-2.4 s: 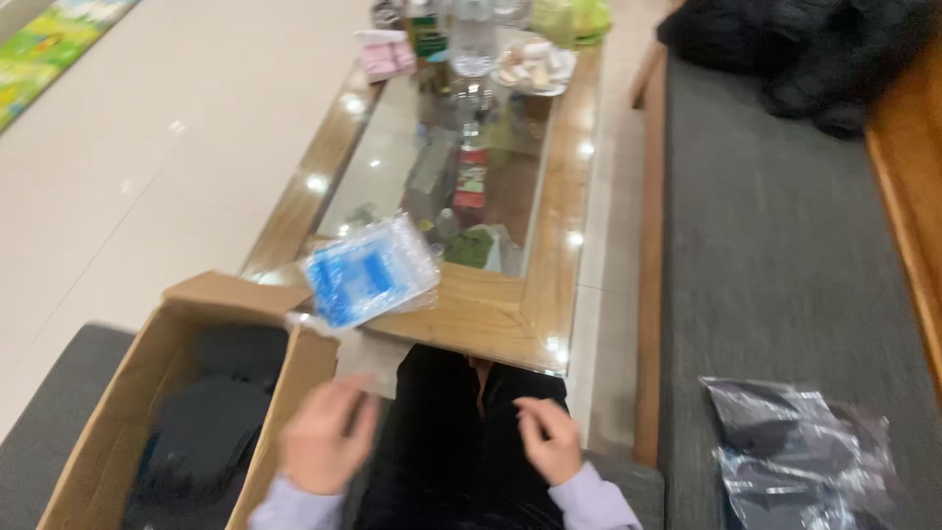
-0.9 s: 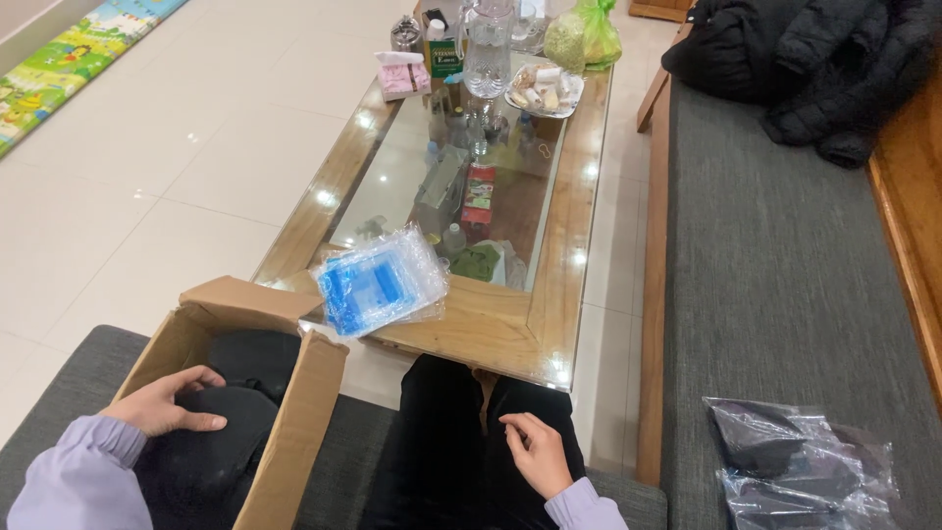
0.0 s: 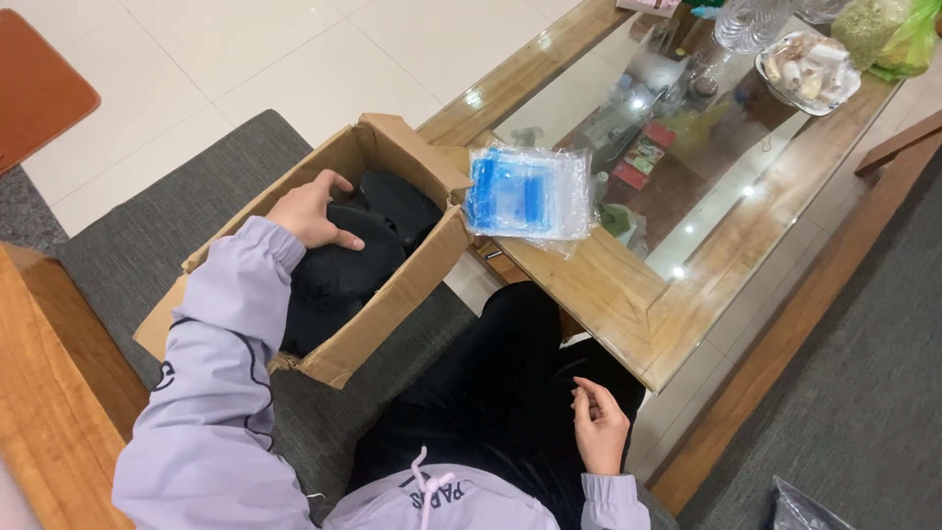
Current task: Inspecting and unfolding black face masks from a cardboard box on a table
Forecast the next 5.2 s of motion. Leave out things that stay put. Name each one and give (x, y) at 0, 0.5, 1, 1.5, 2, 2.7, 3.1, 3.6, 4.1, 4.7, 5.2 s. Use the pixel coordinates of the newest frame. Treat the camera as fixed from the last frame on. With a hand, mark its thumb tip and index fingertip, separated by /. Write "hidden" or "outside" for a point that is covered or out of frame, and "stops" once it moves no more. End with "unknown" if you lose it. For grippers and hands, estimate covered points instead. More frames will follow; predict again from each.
stack of black face masks: (347, 259) (308, 162) (654, 328) (667, 320) (650, 308) (587, 306) (587, 305) (567, 313) (581, 316) (574, 311) (573, 309)
black face mask: hidden hidden hidden hidden hidden hidden hidden (623, 312) (677, 326) (672, 320) (686, 322)
left hand: (359, 248)/(347, 191) (315, 156)/(274, 114) (630, 344)/(669, 317) (634, 332)/(665, 292) (599, 360)/(598, 340) (570, 331)/(574, 315) stops
right hand: (581, 391)/(574, 381) (582, 395)/(575, 385) (630, 347)/(654, 315) (640, 332)/(662, 313) (643, 329)/(672, 317) (596, 338)/(635, 316) (598, 338)/(603, 329) (637, 337)/(647, 328) (672, 353)/(709, 343) (649, 353)/(668, 332) (613, 327)/(640, 305)

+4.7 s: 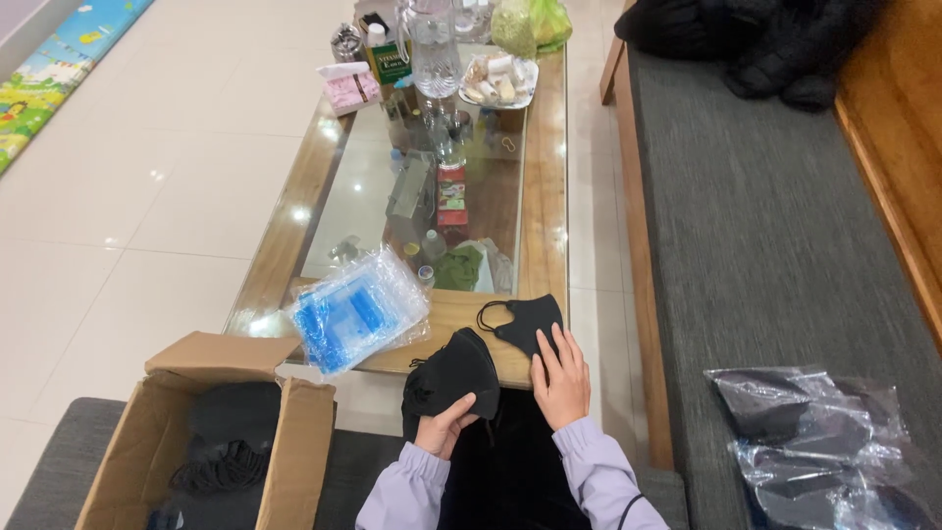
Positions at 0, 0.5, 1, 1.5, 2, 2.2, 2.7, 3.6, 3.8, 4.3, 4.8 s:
black face mask: hidden hidden hidden (474, 356) (535, 320) stops
right hand: (536, 358)/(537, 331) (487, 367)/(494, 333) (476, 363)/(473, 352) (486, 378)/(484, 373) (557, 339)/(559, 334) (551, 340)/(568, 330) (546, 346)/(557, 326) (488, 377)/(490, 347) (488, 376)/(487, 372) (489, 375)/(493, 355) (483, 389)/(487, 365)

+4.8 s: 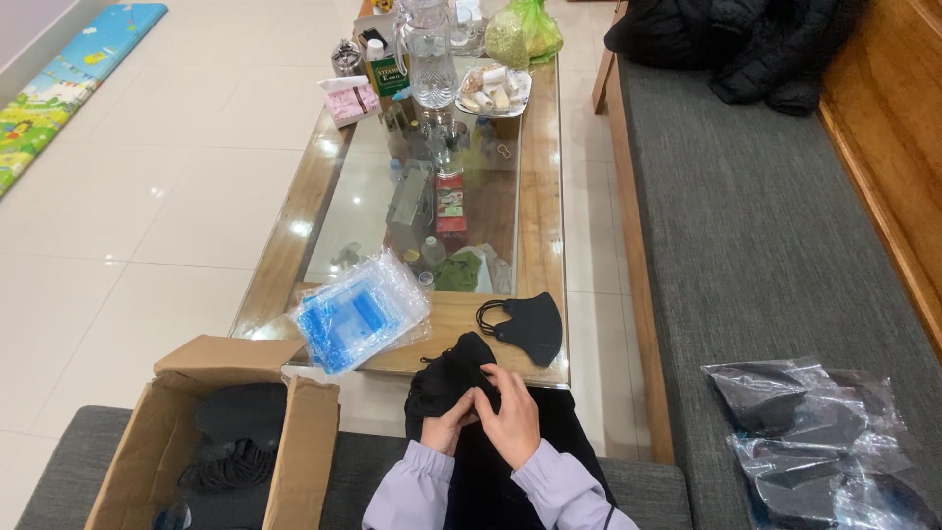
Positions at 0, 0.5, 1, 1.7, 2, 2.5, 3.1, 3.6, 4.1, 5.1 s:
black face mask: hidden (476, 360) (537, 327) (513, 326) (519, 336) (519, 336) (519, 336) (519, 336) (519, 336) hidden
right hand: (479, 392)/(483, 368) (497, 371)/(500, 362) (550, 345)/(556, 341) (521, 344)/(533, 313) (518, 351)/(528, 319) (518, 355)/(529, 323) (468, 371)/(468, 337) (473, 367)/(471, 343) (464, 371)/(461, 369) (554, 362)/(559, 356)

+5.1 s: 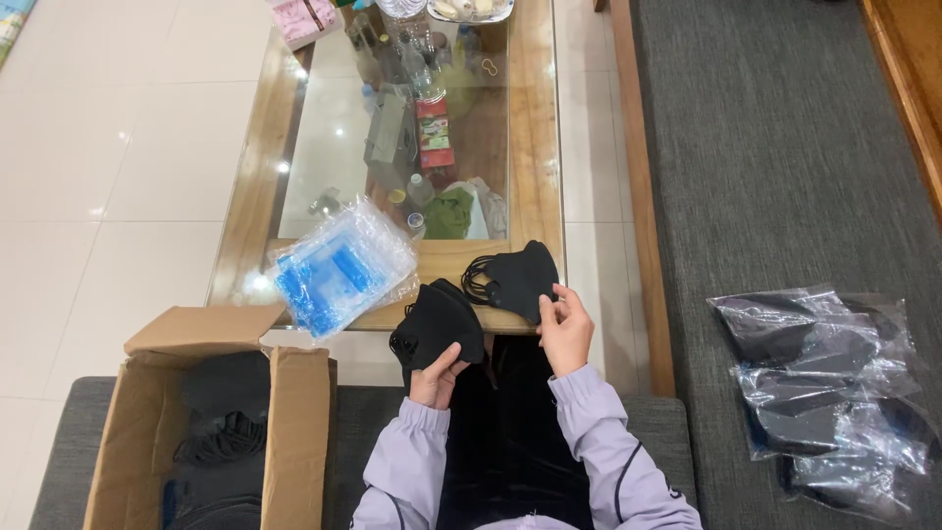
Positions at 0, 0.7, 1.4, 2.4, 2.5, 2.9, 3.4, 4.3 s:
stack of black face masks: (439, 327) (438, 320) (450, 341) (445, 347) (441, 351) (427, 345) (442, 343) (461, 353)
black face mask: hidden hidden hidden (474, 324) (466, 326) (521, 284) stops
left hand: (460, 340)/(449, 326) (458, 339)/(451, 321) (469, 356)/(469, 347) (476, 356)/(470, 344) (470, 360)/(462, 347) (446, 349)/(432, 351) (458, 354)/(452, 343) (479, 364)/(471, 349)
right hand: (544, 298)/(549, 291) (535, 297)/(539, 276) (479, 344)/(486, 304) (490, 344)/(487, 339) (503, 338)/(494, 337) (543, 308)/(548, 299) (542, 310)/(551, 288) (483, 329)/(481, 305)

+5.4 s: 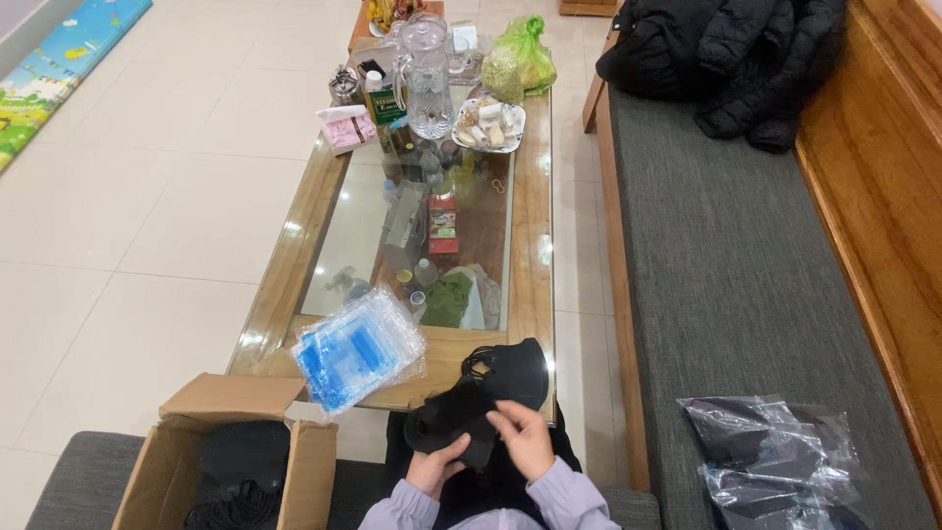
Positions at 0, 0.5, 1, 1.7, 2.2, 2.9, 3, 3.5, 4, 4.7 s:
stack of black face masks: (446, 427) (425, 417) (436, 417) (452, 419) (458, 421) (459, 431) (459, 432) (439, 425) (437, 428) (434, 419)
black face mask: (469, 405) (514, 372) (513, 372) (517, 367) (517, 367) (517, 367) (517, 367) (517, 367) (517, 367) hidden
black face mask: hidden hidden hidden hidden hidden hidden hidden (469, 399) (472, 394) (522, 366)
left hand: (468, 436)/(457, 421) (441, 427)/(426, 417) (453, 428)/(443, 417) (468, 431)/(463, 419) (473, 437)/(470, 424) (478, 451)/(471, 430) (479, 449)/(474, 435) (465, 435)/(458, 424) (460, 435)/(450, 420) (450, 436)/(441, 422)
right hand: (489, 414)/(493, 403) (532, 385)/(539, 376) (532, 388)/(546, 367) (478, 413)/(489, 377) (483, 414)/(488, 377) (482, 401)/(479, 387) (483, 400)/(484, 399) (475, 424)/(474, 413) (497, 410)/(494, 403) (535, 397)/(548, 385)

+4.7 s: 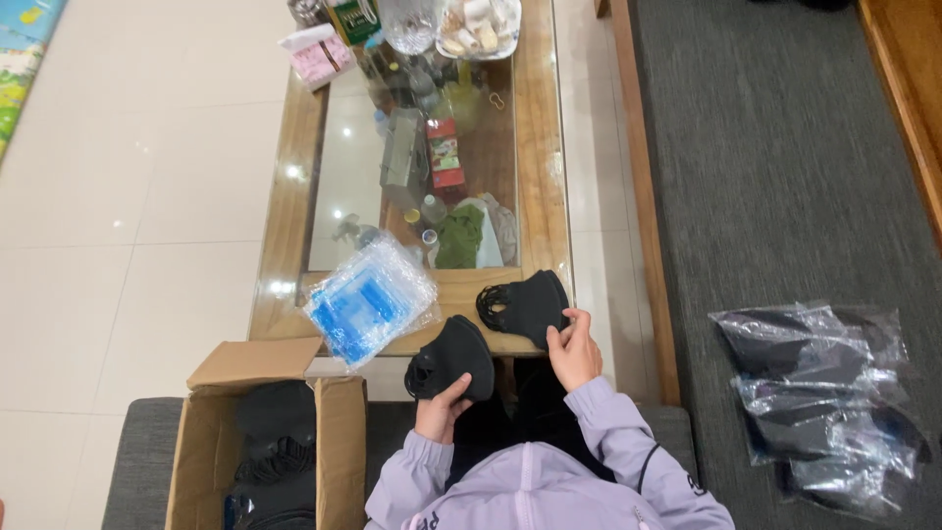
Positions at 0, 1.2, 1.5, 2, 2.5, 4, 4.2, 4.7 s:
stack of black face masks: (452, 362) (474, 363) (480, 358) (484, 357) (488, 370) (438, 357) (443, 356) (447, 359)
left hand: (469, 377)/(459, 364) (489, 375)/(483, 362) (495, 368)/(484, 354) (505, 377)/(496, 357) (513, 380)/(508, 361) (454, 373)/(445, 360) (459, 374)/(451, 364) (464, 374)/(446, 359)
right hand: (553, 330)/(566, 316) (531, 329)/(533, 296) (509, 344)/(519, 306) (508, 346)/(516, 303) (509, 340)/(506, 337) (542, 319)/(550, 312) (547, 318)/(555, 309) (539, 325)/(546, 298)

